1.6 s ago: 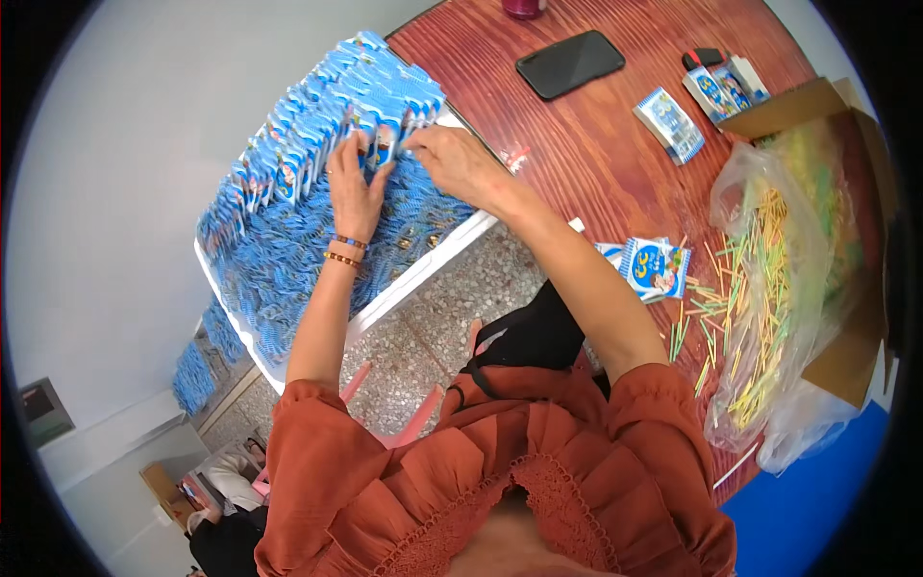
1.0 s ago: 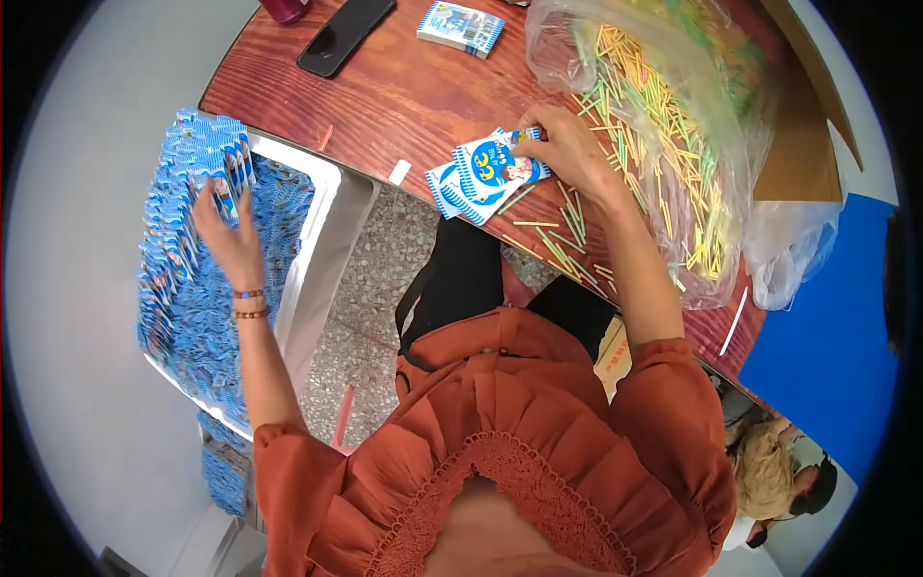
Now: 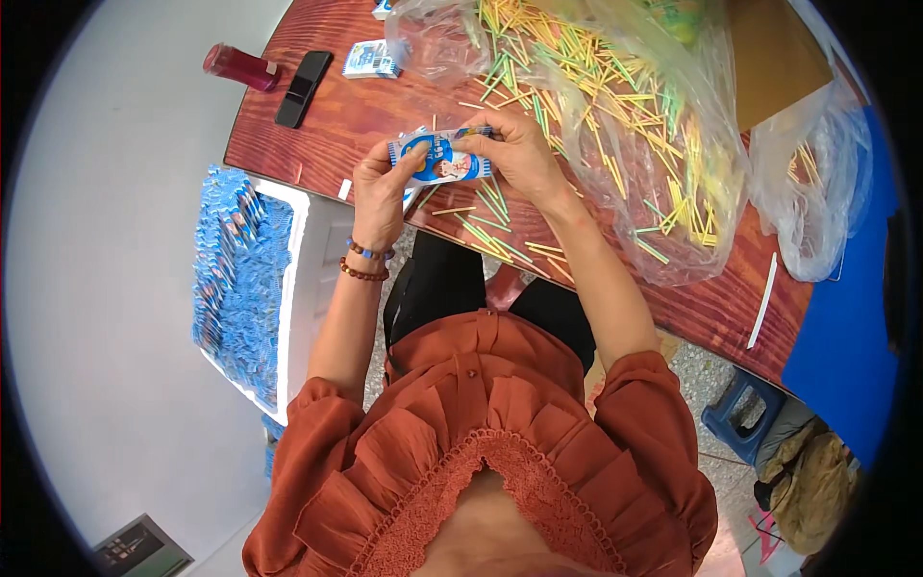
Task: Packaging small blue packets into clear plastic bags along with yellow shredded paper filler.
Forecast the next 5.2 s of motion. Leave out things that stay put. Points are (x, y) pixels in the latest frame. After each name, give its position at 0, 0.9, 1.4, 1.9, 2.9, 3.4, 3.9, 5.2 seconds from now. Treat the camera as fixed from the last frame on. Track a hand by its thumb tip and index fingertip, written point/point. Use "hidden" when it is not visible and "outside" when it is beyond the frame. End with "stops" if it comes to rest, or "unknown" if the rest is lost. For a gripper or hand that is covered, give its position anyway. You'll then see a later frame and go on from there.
blue and white candy packet: (441, 157) (491, 171) (396, 179) (397, 201) (435, 176) (491, 133) (493, 132) (494, 110)
bunch of green and yellow candy sticks: hidden hidden hidden (514, 174) (579, 139) (600, 70) (579, 84) hidden
left hand: (419, 149)/(422, 143) (450, 158)/(468, 163) (364, 179)/(386, 175) (366, 198)/(389, 197) (403, 168)/(419, 164) (460, 126)/(483, 134) (462, 122)/(488, 129) (472, 112)/(494, 98)
right hand: (458, 142)/(456, 142) (563, 150)/(544, 151) (491, 201)/(494, 176) (518, 186)/(514, 132) (561, 107)/(558, 94) (603, 61)/(590, 59) (582, 78)/(566, 72) (514, 87)/(505, 64)

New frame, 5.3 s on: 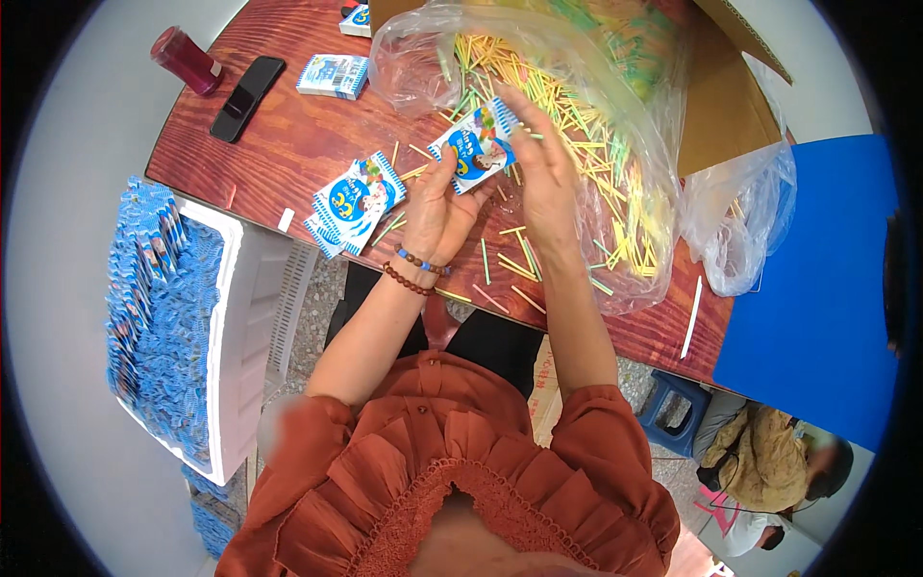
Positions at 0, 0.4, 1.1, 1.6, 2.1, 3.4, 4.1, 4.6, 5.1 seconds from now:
blue and white candy packet: (476, 144) (440, 123) (338, 92) (334, 89) stops
blue and white candy packet: (359, 195) (359, 195) (359, 195) (359, 195) (353, 185) (413, 197) (378, 188) (440, 165) (453, 170)
bunch of green and yellow candy sticks: hidden hidden hidden hidden hidden hidden (499, 139) (550, 123) (526, 132)
left hand: (446, 148)/(468, 135) (410, 133)/(432, 117) (316, 122)/(330, 110) (339, 175)/(327, 165) (349, 181)/(331, 178) (374, 182)/(392, 187) (348, 182)/(367, 175) (406, 160)/(429, 165) (419, 162)/(441, 160)
right hand: (522, 124)/(508, 94) (515, 109)/(509, 78) (364, 74)/(361, 80) (358, 69)/(371, 61) (372, 148)/(375, 146) (509, 149)/(522, 142) (496, 147)/(509, 140) (548, 117)/(541, 125) (507, 140)/(508, 133)

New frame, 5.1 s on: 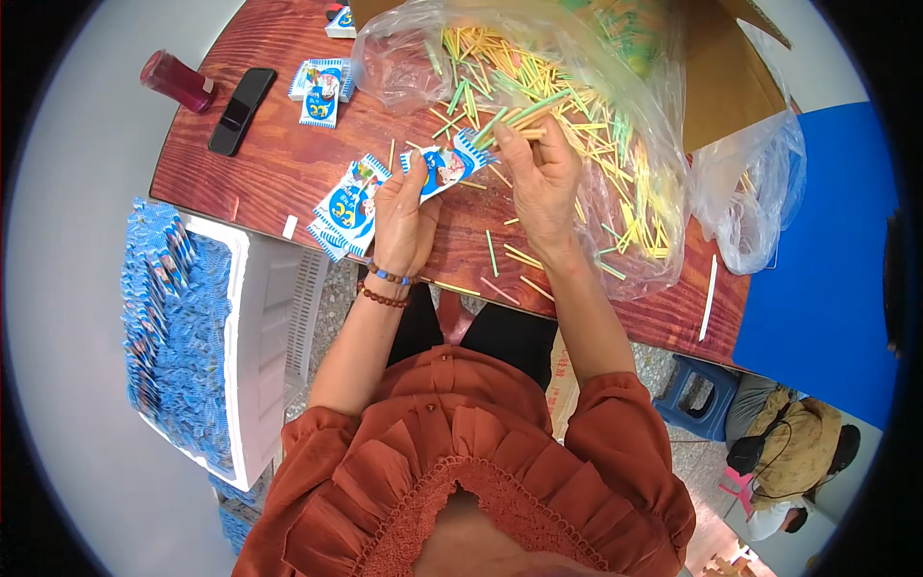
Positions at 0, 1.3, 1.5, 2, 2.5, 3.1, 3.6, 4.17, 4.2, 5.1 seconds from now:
blue and white candy packet: (447, 164) (448, 145) (453, 149) (459, 155) (450, 147) (396, 112) (324, 121) (320, 108) stops
blue and white candy packet: (353, 198) (353, 198) (353, 198) (353, 198) (353, 198) (353, 198) (353, 198) (353, 198) (353, 201) (419, 173)
small bunch of yellow candy sticks: hidden hidden (531, 178) (559, 150) (495, 121) hidden hidden hidden hidden hidden
left hand: (415, 159)/(437, 155) (419, 141)/(437, 130) (419, 141)/(442, 138) (427, 146)/(451, 140) (419, 143)/(442, 129) (345, 128)/(373, 101) (311, 126)/(315, 117) (316, 154)/(304, 146) (324, 162)/(313, 155) (403, 167)/(408, 159)
right hand: (500, 129)/(501, 121) (534, 186)/(536, 168) (537, 194)/(545, 176) (552, 154)/(549, 155) (488, 133)/(477, 113) (420, 99)/(414, 97) (330, 109)/(333, 107) (364, 148)/(375, 130) (369, 158)/(381, 140) (441, 160)/(438, 161)

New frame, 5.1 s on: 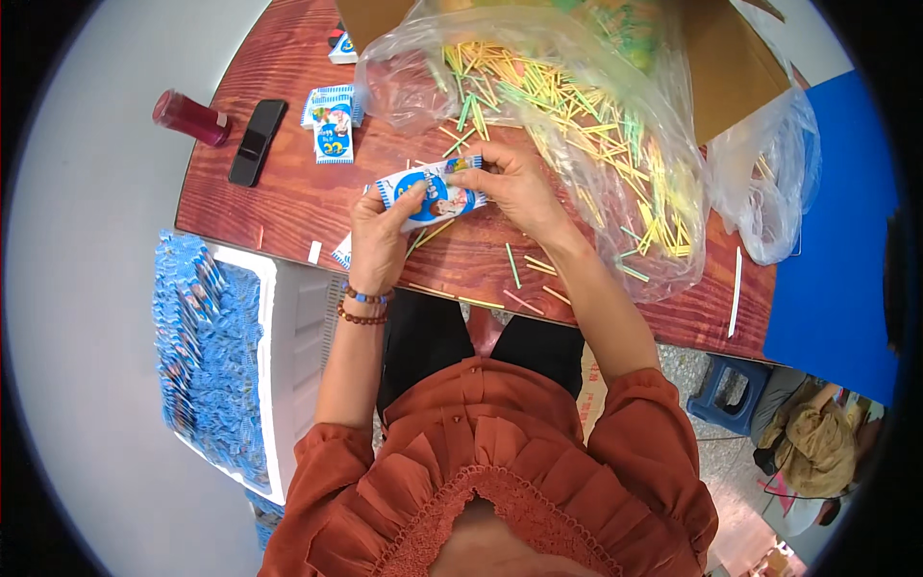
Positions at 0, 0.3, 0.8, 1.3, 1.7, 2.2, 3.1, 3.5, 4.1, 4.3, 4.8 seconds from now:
blue and white candy packet: (431, 193) (465, 192) (455, 187) stops
left hand: (417, 188)/(421, 179) (435, 182)/(445, 178) (415, 184)/(431, 181) (425, 182)/(440, 177) stops
right hand: (453, 177)/(450, 179) (483, 171)/(473, 175) (518, 82)/(536, 74) (550, 71)/(558, 64) (562, 81)/(567, 80) (555, 101)/(560, 88) (561, 99)/(570, 91) (567, 87)/(581, 70) (599, 89)/(596, 78) (608, 112)/(595, 101) (599, 111)/(596, 99)

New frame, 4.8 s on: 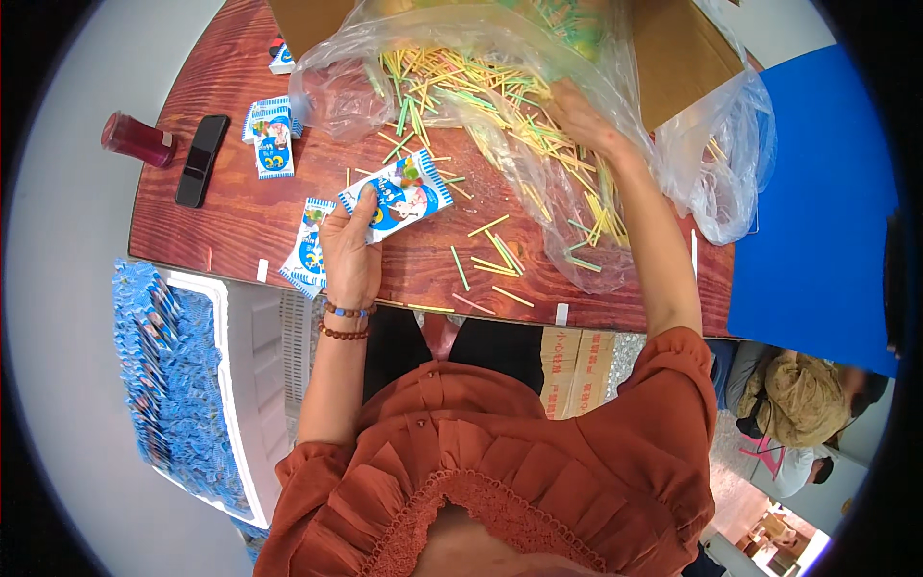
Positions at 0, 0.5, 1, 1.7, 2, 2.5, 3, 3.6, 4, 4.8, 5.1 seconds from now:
blue and white candy packet: (398, 195) (426, 179) (463, 175) (469, 181) (472, 180) (469, 174) (455, 164) (444, 163) (451, 165) (390, 139) (374, 143)
bunch of yellow and green candy sticks: (547, 98) (581, 93) (583, 117) (561, 133) (562, 134) (517, 153) (511, 146) hidden hidden hidden hidden
left hand: (367, 192)/(378, 184) (393, 177)/(405, 171) (429, 166)/(451, 165) (432, 169)/(451, 169) (433, 168)/(455, 169) (429, 166)/(454, 157) (422, 157)/(445, 147) (414, 160)/(438, 150) (417, 160)/(440, 148) (360, 155)/(387, 122) (342, 154)/(356, 130)
right hand: (545, 106)/(541, 93) (574, 86)/(566, 83) (578, 110)/(566, 99) (544, 133)/(535, 120) (547, 135)/(534, 121) (529, 145)/(501, 117) (563, 123)/(540, 101) (574, 122)/(575, 117) (525, 122)/(517, 110) (413, 145)/(407, 132) (390, 119)/(384, 125)

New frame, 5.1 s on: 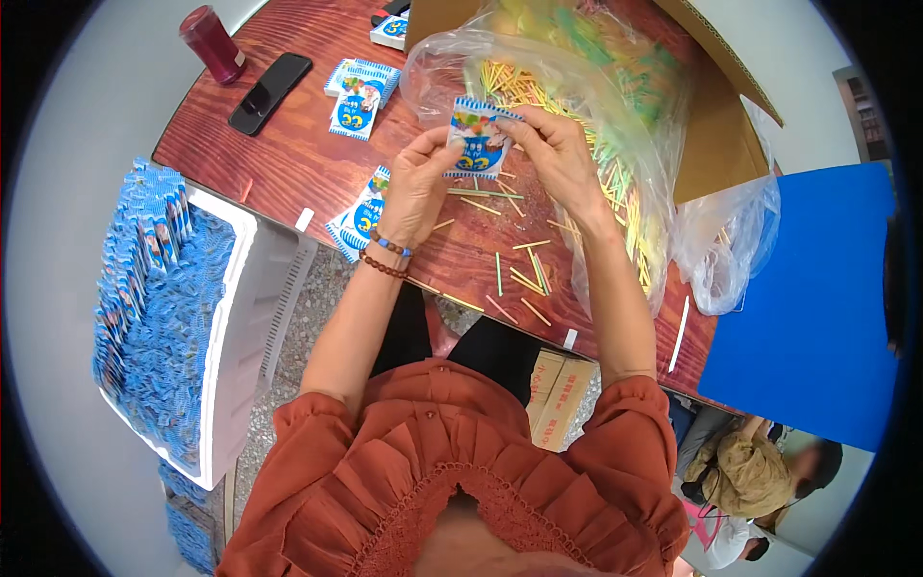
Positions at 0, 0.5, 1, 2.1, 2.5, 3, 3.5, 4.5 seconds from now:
blue and white candy packet: (480, 140) (361, 114) (358, 117) stops
blue and white candy packet: (365, 212) (365, 212) (381, 211) (442, 175) (493, 201) (505, 201) (503, 206) (483, 203)
left hand: (447, 138)/(461, 122) (341, 117)/(344, 107) (344, 123)/(335, 105) (428, 161)/(428, 155) (465, 186)/(471, 184) (467, 181)/(482, 192) (470, 185)/(487, 193) (451, 188)/(464, 188)
right hand: (505, 126)/(492, 128) (370, 106)/(378, 119) (394, 173)/(403, 154) (467, 175)/(465, 169) (510, 198)/(503, 189) (515, 222)/(516, 206) (524, 233)/(508, 215) (546, 109)/(560, 96)

